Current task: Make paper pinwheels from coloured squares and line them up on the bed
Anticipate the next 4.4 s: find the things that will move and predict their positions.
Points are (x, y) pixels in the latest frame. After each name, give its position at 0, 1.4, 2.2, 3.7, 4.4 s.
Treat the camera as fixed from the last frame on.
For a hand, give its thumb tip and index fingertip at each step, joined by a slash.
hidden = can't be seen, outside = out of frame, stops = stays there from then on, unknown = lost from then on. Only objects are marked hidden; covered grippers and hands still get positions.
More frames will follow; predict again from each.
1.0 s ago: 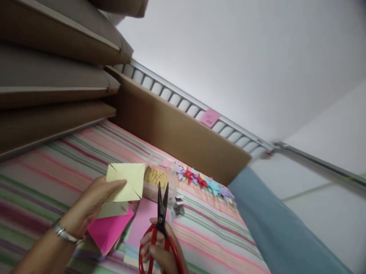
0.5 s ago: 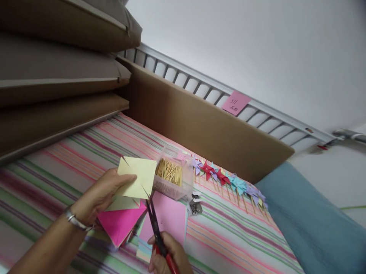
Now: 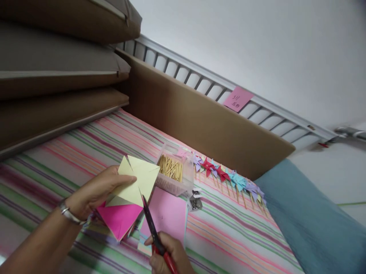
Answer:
pale yellow paper square: (137, 180) (143, 187) (143, 187) (179, 212) (145, 178)
red-handled scissors: (157, 240) (158, 241) (158, 240) (207, 232) (165, 240)
left hand: (140, 180)/(144, 180) (148, 187)/(151, 189) (148, 187)/(150, 187) (183, 213)/(187, 209) (150, 180)/(151, 178)
right hand: (147, 257)/(146, 246) (146, 252)/(145, 240) (146, 252)/(146, 239) (194, 223)/(199, 212) (152, 249)/(151, 233)

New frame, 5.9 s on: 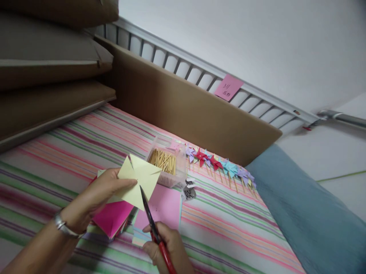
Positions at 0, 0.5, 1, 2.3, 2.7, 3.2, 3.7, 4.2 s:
pale yellow paper square: (137, 180) (137, 181) (134, 184) (148, 185) (137, 179) (140, 183) stops
red-handled scissors: (156, 233) (155, 233) (174, 227) (178, 226) (158, 233) (157, 235) stops
left hand: (143, 182)/(141, 185) (141, 181)/(142, 183) (136, 186)/(139, 186) (153, 185)/(152, 181) (141, 180)/(141, 181) (144, 183)/(143, 183) (145, 183)/(143, 183) (142, 182)/(142, 182)
right hand: (142, 244)/(142, 233) (144, 244)/(144, 233) (160, 230)/(161, 213) (164, 226)/(164, 212) (146, 245)/(146, 233) (145, 247)/(145, 235) stops

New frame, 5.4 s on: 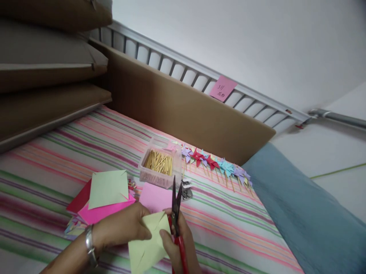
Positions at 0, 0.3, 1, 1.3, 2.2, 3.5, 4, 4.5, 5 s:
pale yellow paper square: (150, 241) (165, 217) (147, 186) (134, 178) (137, 180) (136, 181) (99, 157) (124, 171) (145, 183)
red-handled scissors: (177, 228) (193, 221) (175, 233) (155, 234) (154, 237) (153, 238) (194, 242) (210, 234) (218, 237)
left hand: (148, 237)/(153, 236) (167, 212)/(169, 210) (151, 187)/(151, 185) (138, 180)/(138, 179) (140, 182)/(141, 182) (140, 183)/(139, 186) (103, 162)/(108, 155) (124, 174)/(130, 169) (150, 183)/(152, 177)
right hand: (163, 232)/(165, 214) (179, 215)/(184, 204) (160, 226)/(161, 212) (143, 243)/(142, 229) (141, 246)/(141, 235) (141, 249)/(141, 236) (186, 250)/(188, 229) (203, 226)/(203, 216) (175, 188)/(170, 185)

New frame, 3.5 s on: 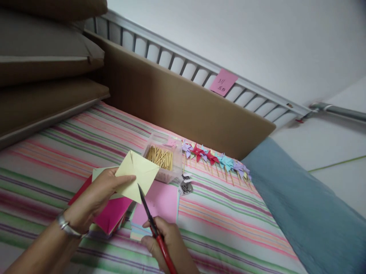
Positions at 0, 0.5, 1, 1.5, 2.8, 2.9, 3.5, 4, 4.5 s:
pale yellow paper square: (137, 176) (99, 153) (125, 166) (146, 178) (162, 183) (161, 188) (153, 182) stops
red-handled scissors: (156, 231) (196, 232) (211, 225) (217, 228) stops
left hand: (141, 177)/(140, 180) (103, 158)/(108, 151) (125, 169)/(131, 164) (151, 177)/(153, 172) (164, 183)/(166, 177) (159, 181)/(162, 177) (154, 179)/(154, 174) stops
right hand: (144, 241)/(144, 228) (188, 241)/(189, 221) (204, 218)/(204, 209) (176, 182)/(171, 179) (173, 187)/(168, 185) (174, 186)/(169, 187) (189, 178)/(167, 187) (172, 185)/(167, 189) (172, 184)/(168, 189)

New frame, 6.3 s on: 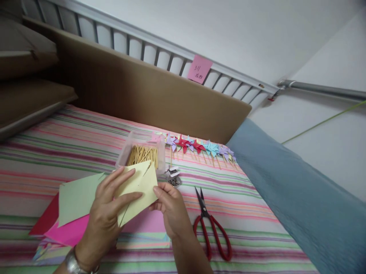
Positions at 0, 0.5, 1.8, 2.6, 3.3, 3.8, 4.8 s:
pale yellow paper square: (137, 190) (146, 178) (134, 186) (139, 188) (143, 206) (144, 200) (123, 192)
left hand: (135, 201)/(144, 194) (128, 181)/(142, 183) (136, 188)/(140, 181) (142, 193)/(144, 187) (144, 205)/(148, 191) (146, 199)/(146, 197) (125, 191)/(130, 186)
right hand: (155, 185)/(154, 189) (153, 193)/(146, 191) (139, 198)/(140, 200) (142, 196)/(144, 198) (145, 206)/(148, 180) (147, 198)/(149, 180) (140, 206)/(130, 203)

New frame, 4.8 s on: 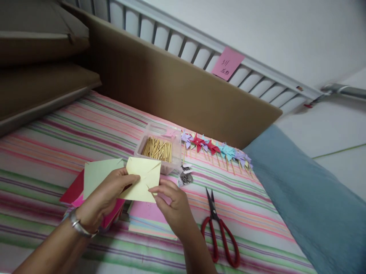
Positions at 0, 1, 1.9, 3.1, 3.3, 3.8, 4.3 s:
pale yellow paper square: (141, 179) (151, 185) (157, 202) (161, 188) (156, 183) (147, 179) (148, 179)
left hand: (144, 178)/(148, 175) (154, 186)/(154, 185) (156, 206)/(161, 204) (163, 186)/(165, 185) (158, 182)/(159, 182) (148, 176)/(152, 172) (148, 177)/(152, 174)
right hand: (156, 196)/(148, 191) (156, 191)/(157, 194) (166, 200)/(165, 177) (163, 186)/(167, 174) (166, 184)/(171, 169) (159, 190)/(155, 180) (156, 196)/(151, 195)

